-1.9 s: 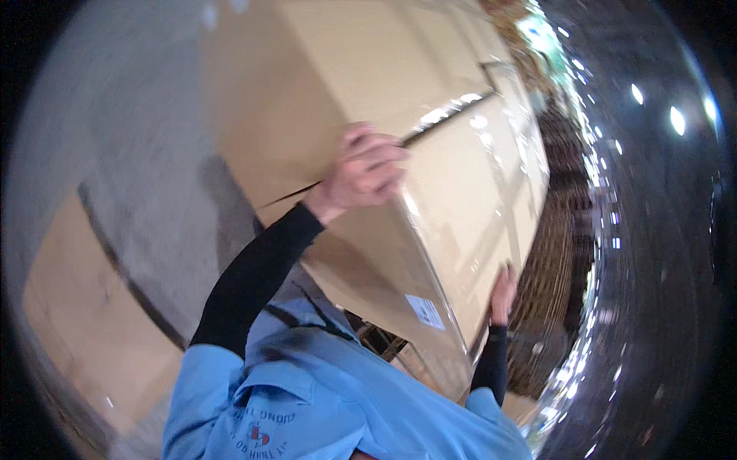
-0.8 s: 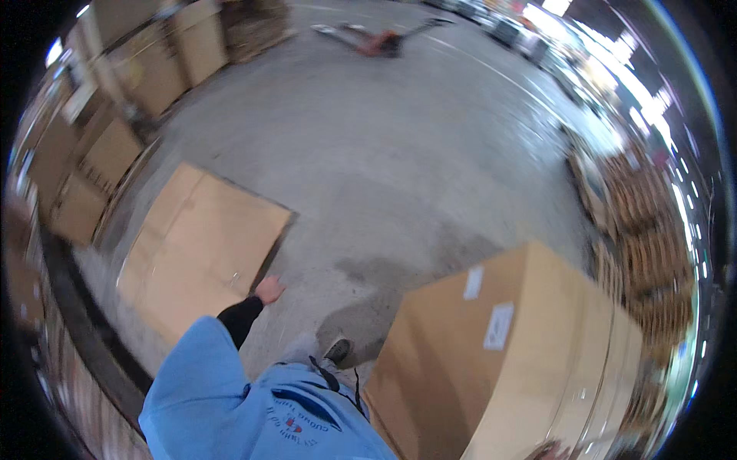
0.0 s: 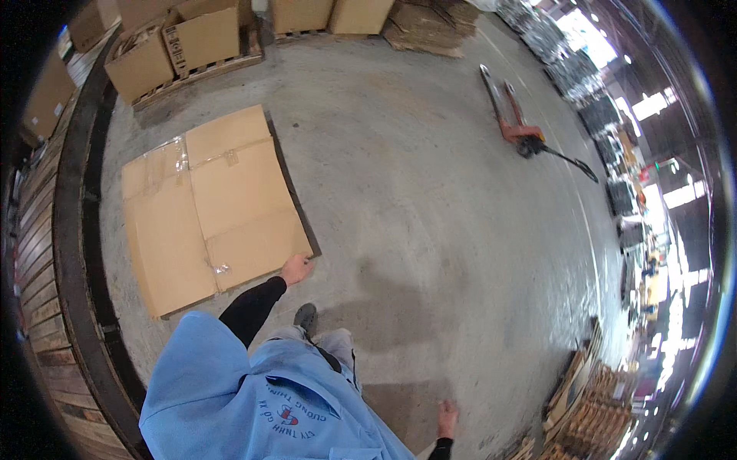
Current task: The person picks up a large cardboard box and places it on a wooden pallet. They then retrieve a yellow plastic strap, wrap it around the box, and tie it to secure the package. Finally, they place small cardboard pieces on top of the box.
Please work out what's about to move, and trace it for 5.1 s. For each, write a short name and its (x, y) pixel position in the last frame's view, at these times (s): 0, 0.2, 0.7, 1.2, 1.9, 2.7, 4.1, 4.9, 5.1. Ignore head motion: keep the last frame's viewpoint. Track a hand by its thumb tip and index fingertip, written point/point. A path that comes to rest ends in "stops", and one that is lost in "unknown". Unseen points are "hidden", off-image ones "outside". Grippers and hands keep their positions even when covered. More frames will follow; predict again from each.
long yellow plastic strap: hidden hidden hidden hidden hidden hidden (184, 8) (193, 8) (220, 21)
left hand: (311, 266)/(305, 260) (309, 245)/(302, 240) (315, 197)/(304, 200) (294, 99)/(286, 104) (255, 89)/(248, 102) (189, 66)/(188, 74) (182, 2)/(185, 4) outside/(278, 2) (340, 44)/(348, 51)
right hand: (433, 406)/(441, 400) (401, 380)/(404, 378) (445, 194)/(446, 196) (387, 120)/(386, 124) (304, 16)/(307, 19) (220, 17)/(220, 20) outside (184, 6)/(184, 6) (195, 1)/(195, 4)

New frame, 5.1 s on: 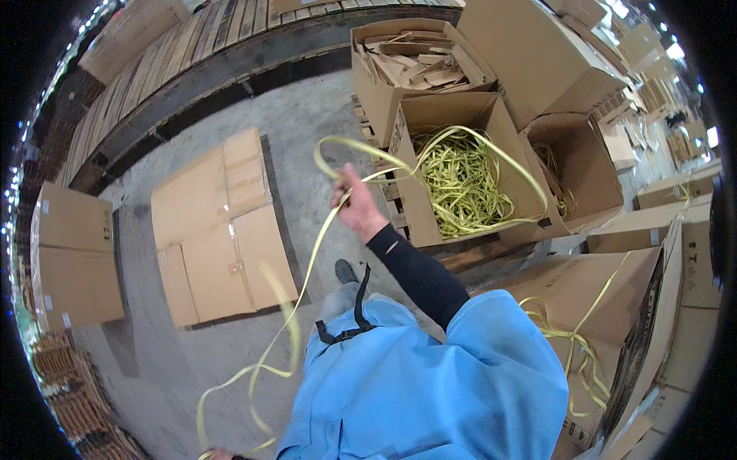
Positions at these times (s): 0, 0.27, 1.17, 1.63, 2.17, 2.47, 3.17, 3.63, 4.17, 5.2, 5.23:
long yellow plastic strap: (317, 247) (329, 294) (317, 417) (199, 439) outside (177, 446) (100, 424) (103, 424) (81, 407) (48, 347) (47, 347)
left hand: (216, 418)/(223, 422) (274, 391)/(278, 383) outside outside outside outside outside (104, 438)/(103, 436) (83, 412)/(80, 409) (53, 359)/(54, 360) (53, 359)/(53, 359)
right hand: (349, 167)/(336, 173) (274, 312)/(275, 315) (296, 361)/(295, 363) outside (168, 417)/(169, 422) (149, 383)/(150, 387) (103, 374)/(108, 371) (108, 433)/(105, 428) (83, 407)/(81, 403) (43, 337)/(43, 335) (42, 336)/(42, 334)

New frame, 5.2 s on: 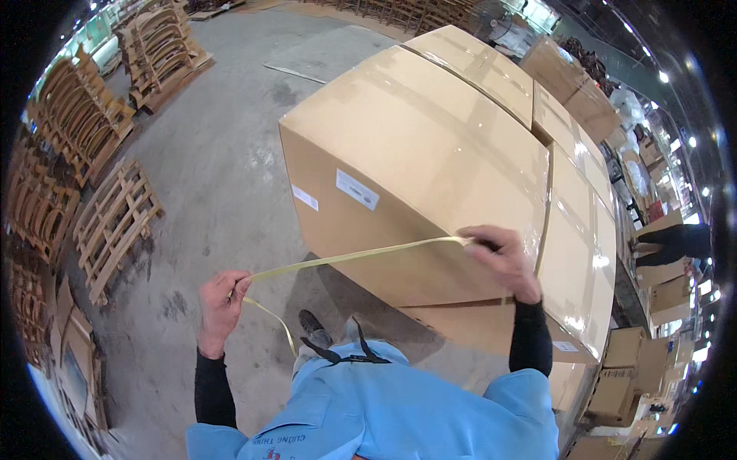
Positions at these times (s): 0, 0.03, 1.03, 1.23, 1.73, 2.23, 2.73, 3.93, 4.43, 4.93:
long yellow plastic strap: (357, 255) (354, 246) (345, 42) (344, 61) (373, 56) (428, 67) (527, 232) (586, 304) (602, 279) (623, 222)
left hand: (250, 278)/(245, 279) (248, 271)/(244, 272) (277, 91)/(272, 95) (285, 115)/(280, 118) (271, 164)/(266, 173) (260, 172)/(253, 182) (301, 223)/(294, 235) (555, 364)/(548, 370) (560, 346)/(559, 351) (583, 292)/(583, 296)
right hand: (468, 249)/(461, 233) (471, 237)/(464, 223) (411, 46)/(414, 50) (407, 50)/(411, 53) (468, 91)/(472, 91) (537, 247)/(534, 243) (550, 358)/(557, 347) (604, 351)/(602, 347) (616, 305)/(614, 303) (632, 237)/(630, 234)

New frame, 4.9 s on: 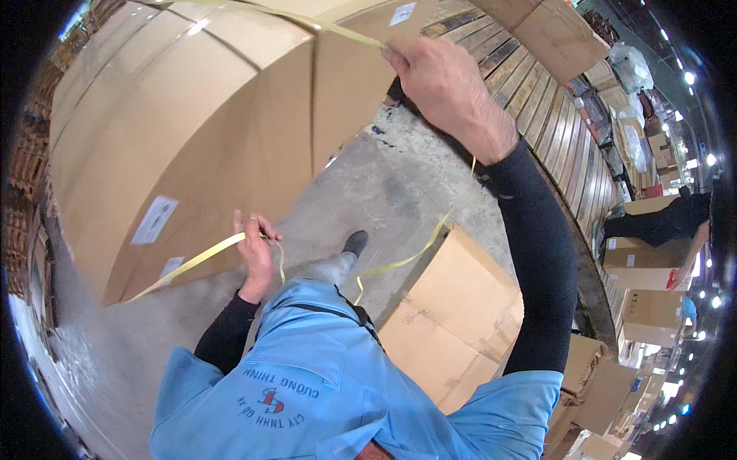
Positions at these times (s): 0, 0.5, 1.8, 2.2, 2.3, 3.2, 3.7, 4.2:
long yellow plastic strap: (322, 25) outside outside outside outside outside outside outside
left hand: (247, 214)/(259, 226) (371, 78)/(372, 85) (464, 48)/(469, 50) (446, 66)/(444, 60) (445, 63)/(443, 58) (454, 110)/(440, 123) (443, 87)/(444, 108) (463, 113)/(464, 134)
right hand: (388, 58)/(396, 58) (439, 15)/(432, 14) outside outside outside outside outside outside

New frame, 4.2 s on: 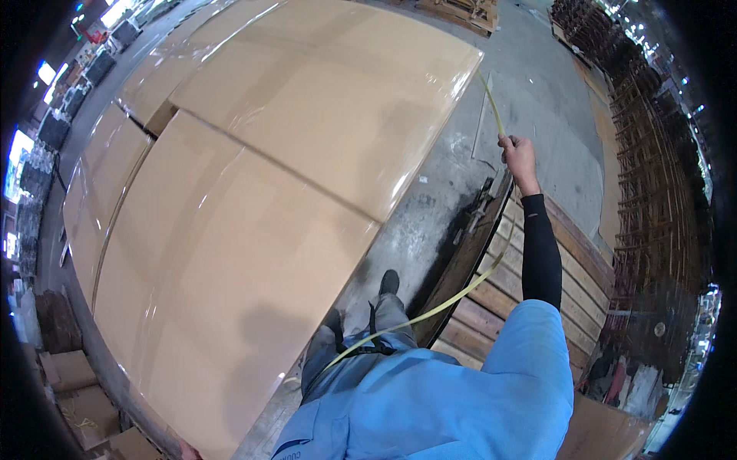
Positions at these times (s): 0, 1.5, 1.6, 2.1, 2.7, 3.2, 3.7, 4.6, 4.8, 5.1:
long yellow plastic strap: (466, 290) outside outside (241, 442) (252, 434) (249, 444) outside outside (241, 450) (241, 445)
left hand: (198, 423)/(191, 418) (134, 440)/(147, 443) (163, 443)/(170, 442) (238, 451)/(243, 444) (257, 443)/(253, 435) (245, 454)/(247, 450) outside outside outside outside
right hand: (500, 135)/(501, 147) (318, 442)/(314, 433) (282, 444)/(281, 432) (251, 447)/(252, 440) (264, 454)/(260, 447) outside/(297, 449) outside/(241, 457) (229, 458)/(249, 455) outside/(241, 459) (226, 454)/(243, 456)

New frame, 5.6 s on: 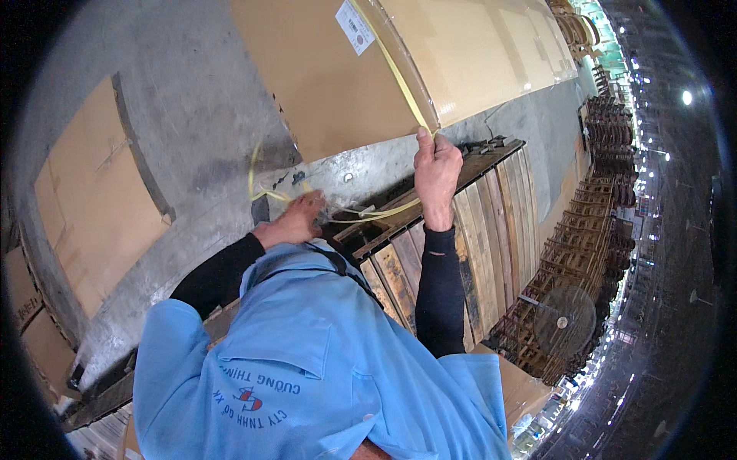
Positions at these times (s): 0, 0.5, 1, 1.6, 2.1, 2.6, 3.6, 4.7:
long yellow plastic strap: (432, 132) (426, 133) (420, 132) (404, 137) (423, 132) (485, 103) (495, 19) (457, 3)
left hand: (319, 219)/(325, 196) (413, 122)/(431, 134) (409, 120)/(414, 142) (397, 126)/(399, 147) (414, 122)/(424, 137) (471, 86)/(470, 90) outside (461, 20)/(455, 20)
right hand: (423, 128)/(425, 155) (422, 133)/(425, 151) (417, 138)/(413, 145) (401, 146)/(411, 145) (423, 142)/(425, 151) (486, 124)/(484, 135) (530, 105)/(526, 104) outside

